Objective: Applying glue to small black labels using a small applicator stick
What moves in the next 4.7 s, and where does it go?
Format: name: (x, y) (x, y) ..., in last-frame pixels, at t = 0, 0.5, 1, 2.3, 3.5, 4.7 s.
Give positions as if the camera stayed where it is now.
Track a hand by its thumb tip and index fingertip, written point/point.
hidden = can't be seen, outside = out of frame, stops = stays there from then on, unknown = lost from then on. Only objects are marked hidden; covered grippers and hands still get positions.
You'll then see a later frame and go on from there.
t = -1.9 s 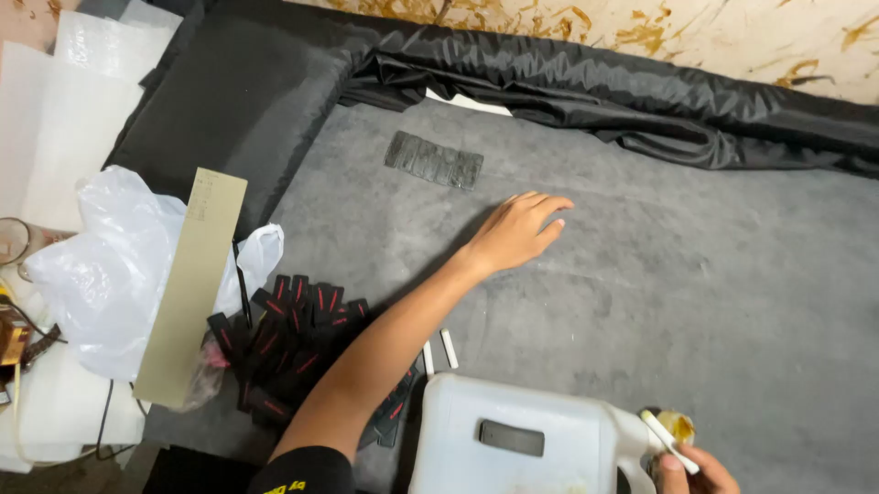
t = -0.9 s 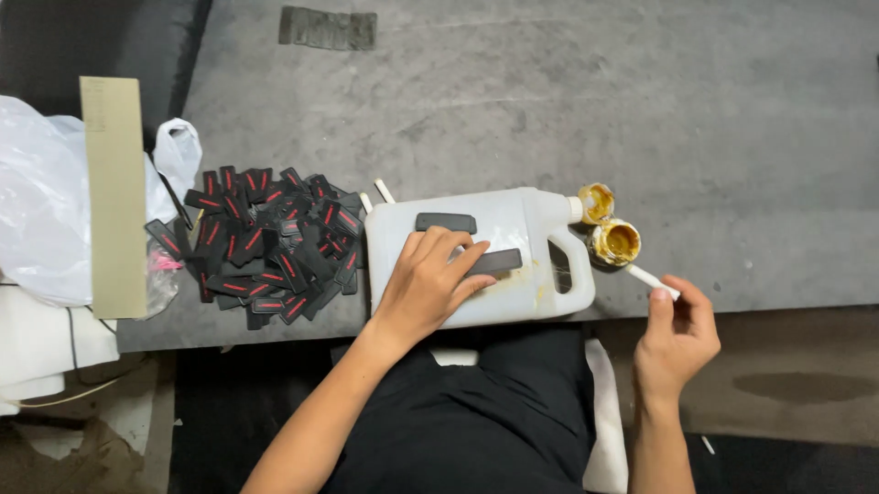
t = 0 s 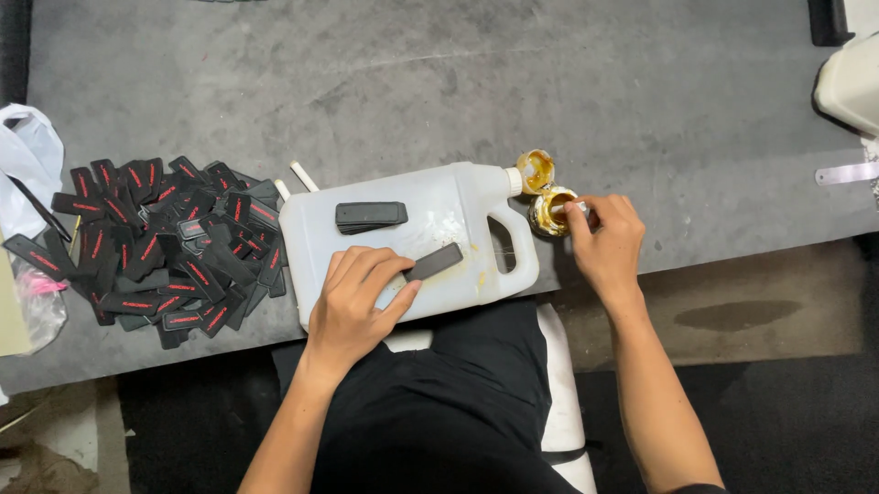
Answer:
white glue applicator stick: (569, 207) (606, 201) (756, 198) (435, 280) (412, 274) (409, 273)
left hand: (416, 278)/(413, 265) (407, 273)/(407, 267) (401, 278)/(400, 269) (402, 280)/(393, 273) (363, 274)/(365, 260) (359, 273)/(361, 256)
right hand: (567, 205)/(575, 205) (622, 199)/(612, 201) (779, 214)/(781, 201) (440, 282)/(436, 280) (422, 273)/(414, 271) (421, 269)/(412, 272)

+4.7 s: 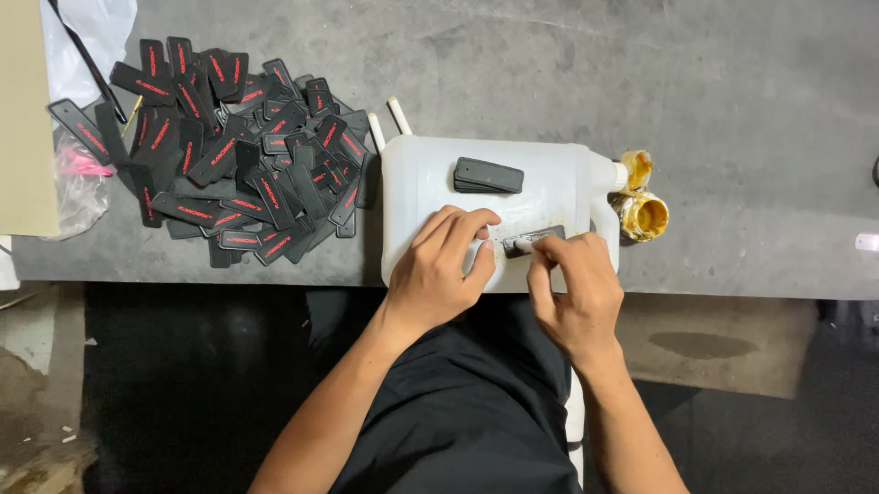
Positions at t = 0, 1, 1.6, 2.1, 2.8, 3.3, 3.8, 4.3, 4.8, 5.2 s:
white glue applicator stick: (530, 248) (526, 259) (543, 258) (535, 255) (561, 237) (559, 233) (569, 233) (576, 233) (579, 251) (576, 242)
left hand: (485, 237)/(497, 221) (486, 236)/(498, 220) (486, 236)/(498, 220) (502, 244)/(511, 225) (504, 249)/(514, 232) (514, 256)/(519, 232) stops
right hand: (544, 247)/(535, 248) (539, 262)/(533, 263) (554, 261)/(547, 262) (543, 262)/(537, 261) (572, 241)/(568, 240) (569, 240)/(565, 236) (584, 236)/(576, 237) (590, 237)/(582, 237) (592, 255)/(583, 255) (589, 248)/(580, 247)

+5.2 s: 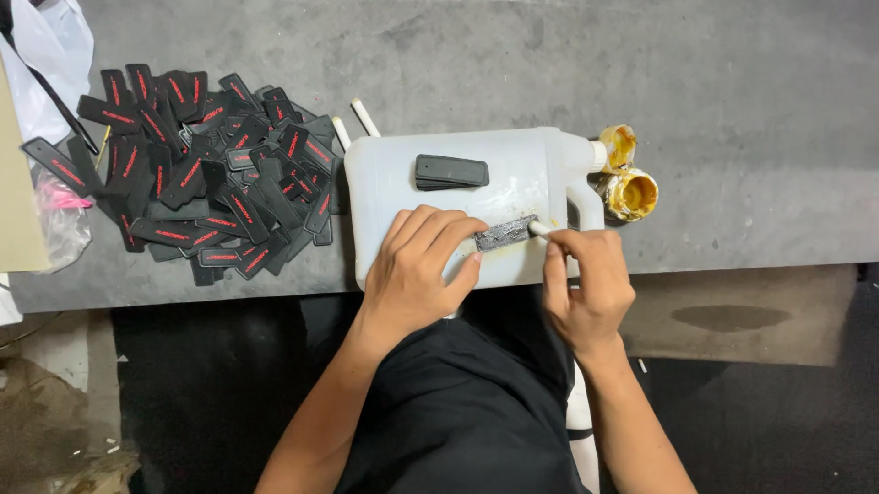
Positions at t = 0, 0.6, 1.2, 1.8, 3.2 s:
white glue applicator stick: (544, 232) (524, 243) (539, 235) (510, 252) (609, 269)
right hand: (558, 237)/(548, 237) (532, 250)/(528, 250) (556, 239)/(549, 238) (518, 260)/(513, 259) (627, 277)/(624, 270)

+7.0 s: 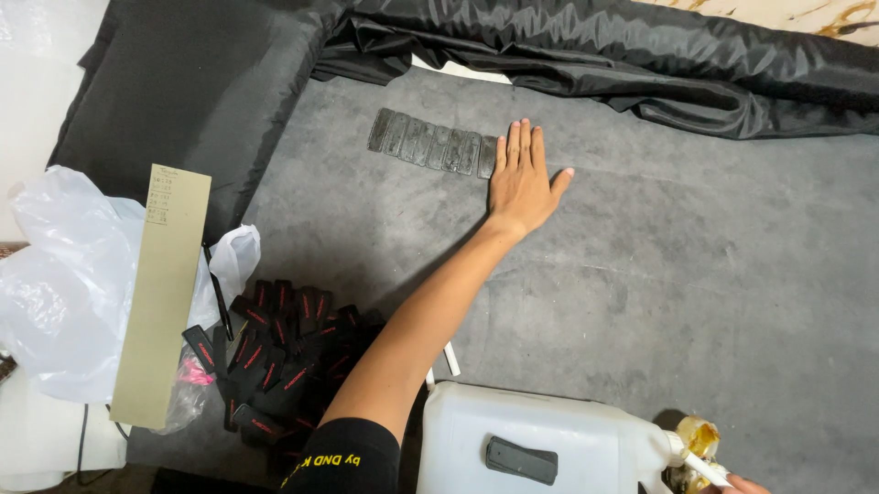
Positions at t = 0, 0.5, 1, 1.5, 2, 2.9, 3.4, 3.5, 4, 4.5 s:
white glue applicator stick: hidden hidden (715, 485) outside outside outside outside outside outside outside
black rectangular label: (523, 458) (523, 458) (523, 458) (515, 457) outside outside outside outside outside outside
left hand: (571, 172)/(537, 132) (566, 177)/(535, 132) (583, 236)/(589, 220) (510, 482)/(517, 444) outside outside outside outside outside outside

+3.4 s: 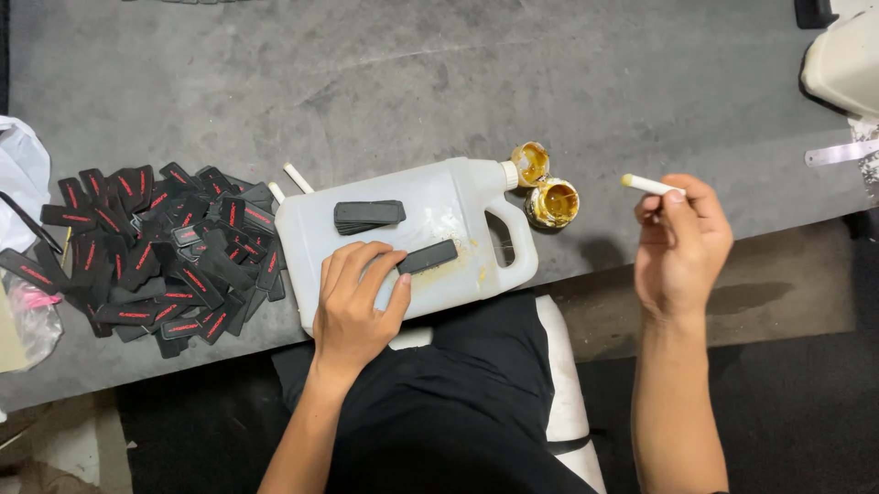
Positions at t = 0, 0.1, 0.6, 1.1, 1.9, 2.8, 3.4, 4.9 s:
white glue applicator stick: (652, 187) (686, 182) (774, 170) (692, 164) (446, 256) (409, 268) (417, 259) (446, 237)
black rectangular label: (427, 257) (427, 258) (422, 260) (420, 261) (418, 258) (407, 260) (409, 254) (413, 251)
left hand: (400, 272)/(401, 257) (401, 273)/(399, 257) (398, 278)/(394, 262) (399, 278)/(392, 260) (400, 274)/(393, 259) (348, 267)/(360, 242) (388, 274)/(386, 258) (392, 266)/(383, 259)
right hand: (669, 194)/(668, 182) (705, 191)/(704, 180) (846, 179)/(802, 181) (748, 150)/(719, 208) (452, 259)/(449, 256) (415, 269)/(415, 268) (432, 261)/(427, 261) (459, 235)/(455, 235)

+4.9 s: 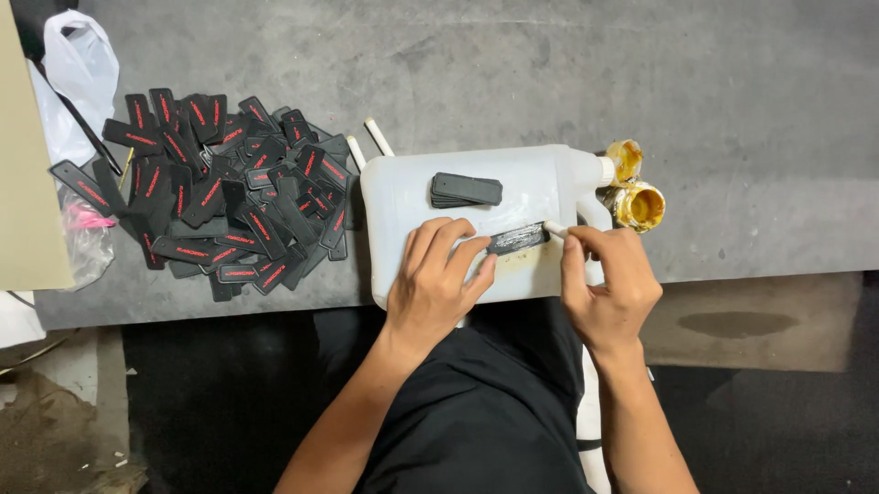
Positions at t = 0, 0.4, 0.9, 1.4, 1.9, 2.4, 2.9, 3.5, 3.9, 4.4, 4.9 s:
white glue applicator stick: (558, 231) (563, 230) (555, 230) (561, 250) (555, 232) (529, 261) (550, 242) (494, 265) (521, 255) (522, 252) (491, 257)
left hand: (489, 251)/(483, 242) (490, 252)/(484, 243) (492, 251)/(487, 245) (491, 252)/(485, 246) (491, 252)/(485, 246) (488, 253)/(485, 245) (468, 250)/(482, 245) (451, 249)/(476, 231) stops
right hand: (573, 232)/(568, 230) (577, 232)/(571, 231) (571, 235)/(564, 234) (576, 252)/(566, 256) (574, 232)/(565, 233) (539, 268)/(532, 269) (563, 250)/(559, 246) (500, 274)/(498, 272) (532, 262)/(527, 261) (534, 260)/(529, 259) (499, 266)/(495, 265)

